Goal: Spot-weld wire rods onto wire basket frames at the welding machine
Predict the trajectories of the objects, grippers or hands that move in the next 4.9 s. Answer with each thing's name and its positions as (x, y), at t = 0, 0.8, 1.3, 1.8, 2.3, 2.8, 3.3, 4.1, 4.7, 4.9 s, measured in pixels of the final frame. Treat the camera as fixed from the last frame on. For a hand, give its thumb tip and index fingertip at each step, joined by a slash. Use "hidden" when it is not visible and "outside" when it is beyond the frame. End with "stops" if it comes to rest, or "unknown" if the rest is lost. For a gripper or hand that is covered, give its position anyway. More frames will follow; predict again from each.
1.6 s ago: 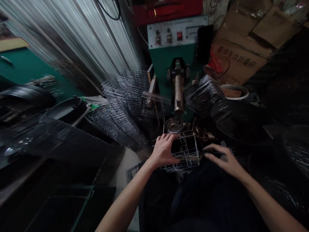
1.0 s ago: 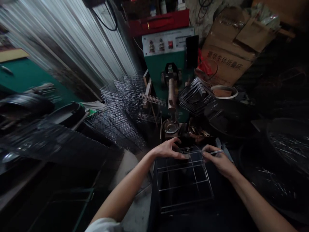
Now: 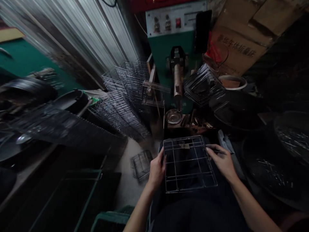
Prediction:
wire basket frame: (189, 164) (188, 165) (188, 165) (188, 146) (173, 133) (172, 128) (170, 125) (173, 120) stops
bunch of short wire rods: (218, 151) (212, 157) (213, 160) (230, 157) (201, 134) (191, 131) (188, 126) (187, 118) (186, 113) (186, 113)
left hand: (166, 156)/(165, 146) (167, 160)/(165, 152) (174, 144)/(174, 126) (188, 151)/(194, 123) (174, 140)/(174, 124) (170, 137)/(171, 122) (168, 133)/(168, 119) (168, 126)/(168, 114) (168, 122)/(167, 111) (168, 120)/(166, 110)
right hand: (207, 148)/(206, 147) (206, 156)/(203, 152) (207, 158)/(203, 153) (218, 152)/(214, 147) (197, 134)/(192, 134) (188, 131)/(183, 125) (185, 126)/(180, 120) (183, 117)/(181, 116) (182, 113)/(183, 112) (182, 112)/(182, 111)

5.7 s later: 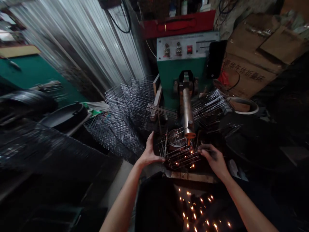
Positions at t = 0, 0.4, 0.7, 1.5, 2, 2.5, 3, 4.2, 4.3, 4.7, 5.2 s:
wire basket frame: (179, 151) (175, 151) (193, 177) (207, 165) (207, 160) (203, 161) (201, 155) (194, 148) (193, 148) (196, 147) (186, 176)
bunch of short wire rods: (208, 151) (207, 179) (217, 197) (203, 173) (200, 167) (202, 171) (198, 161) (208, 148) (216, 152) (219, 171) (219, 192)
left hand: (166, 161)/(156, 134) (164, 166)/(154, 150) (181, 189)/(174, 166) (197, 177)/(190, 158) (195, 169)/(189, 151) (194, 168)/(187, 151) (192, 160)/(185, 145) (185, 158)/(174, 137) (184, 163)/(171, 142) (183, 165)/(176, 147) (169, 189)/(161, 160)
right hand: (202, 150)/(201, 148) (200, 177)/(203, 177) (201, 198)/(196, 195) (203, 176)/(192, 173) (199, 166)/(190, 164) (197, 164)/(194, 166) (193, 156)/(192, 158) (202, 149)/(201, 146) (208, 154)/(208, 151) (213, 166)/(217, 165) (214, 190)/(214, 185)

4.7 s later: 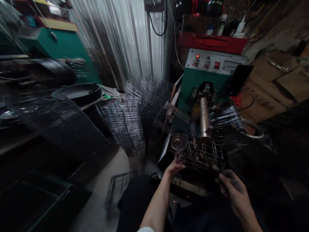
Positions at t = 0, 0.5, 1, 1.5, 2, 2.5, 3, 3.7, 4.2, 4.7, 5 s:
wire basket frame: (202, 153) (192, 176) (199, 198) (208, 197) (209, 183) (212, 173) (213, 168) (211, 165) (214, 165) (212, 166) (212, 166)
bunch of short wire rods: (224, 180) (226, 195) (209, 208) (214, 207) (204, 189) (205, 181) (205, 174) (204, 172) (206, 172) (208, 179) (206, 175)
left hand: (184, 167)/(179, 150) (171, 184)/(167, 156) (190, 196)/(186, 163) (197, 195)/(192, 162) (195, 188)/(192, 159) (195, 178)/(192, 151) (197, 173)/(192, 147) stops
right hand: (219, 173)/(221, 175) (222, 192)/(220, 189) (201, 204)/(196, 201) (211, 203)/(204, 200) (204, 191)/(194, 182) (205, 180)/(195, 173) (205, 172)/(195, 166) stops

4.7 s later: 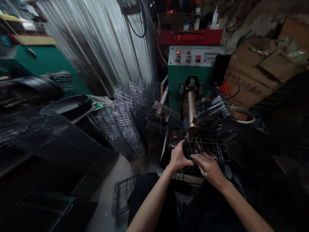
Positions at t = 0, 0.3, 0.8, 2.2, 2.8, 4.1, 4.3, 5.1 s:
wire basket frame: (205, 155) (205, 155) (200, 150) (195, 147) (193, 176) (203, 157) (202, 155) (200, 146)
bunch of short wire rods: (201, 168) (200, 165) (194, 153) (222, 170) (188, 185) (196, 159) hidden hidden
left hand: (193, 163)/(186, 140) (193, 162)/(186, 141) (189, 153)/(184, 135) (180, 162)/(175, 146) (175, 187)/(172, 156) (191, 162)/(186, 139) (191, 161)/(186, 138) (189, 149)/(181, 131)
right hand: (198, 160)/(190, 157) (198, 161)/(190, 157) (194, 151)/(188, 149) (214, 169)/(218, 165) (188, 186)/(182, 187) (196, 160)/(189, 156) (196, 156)/(192, 154) (194, 144)/(193, 139)

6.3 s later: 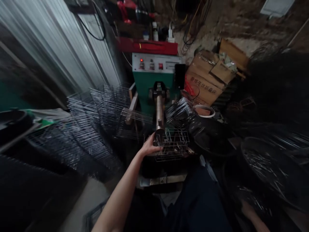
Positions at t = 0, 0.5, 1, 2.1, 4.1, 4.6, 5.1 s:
wire basket frame: (172, 144) (171, 144) (158, 141) (162, 143) (169, 164) stops
left hand: (162, 147)/(156, 132) (163, 148)/(154, 132) (161, 147)/(154, 139) (166, 150)/(159, 144) (158, 173)/(149, 151) (157, 174)/(148, 152) (153, 176)/(146, 154)

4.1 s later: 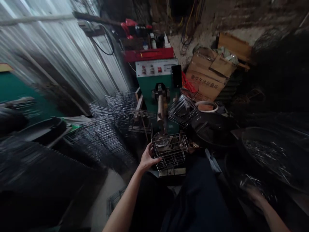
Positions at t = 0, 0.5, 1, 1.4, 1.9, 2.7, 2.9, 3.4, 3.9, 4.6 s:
wire basket frame: (170, 151) (168, 151) (168, 151) (166, 154) (165, 150) (165, 146) (164, 144) (160, 140) (159, 137) (162, 154)
bunch of short wire rods: hidden hidden hidden (181, 143) (171, 150) (170, 145) (169, 143) (169, 137) (170, 134) (179, 148)
left hand: (161, 158)/(153, 142) (159, 159)/(152, 143) (157, 161)/(151, 144) (154, 165)/(149, 147) (154, 164)/(148, 147) (155, 160)/(148, 144) (154, 156)/(147, 141) (153, 150)/(147, 137) (152, 145)/(145, 133) (156, 168)/(153, 145)

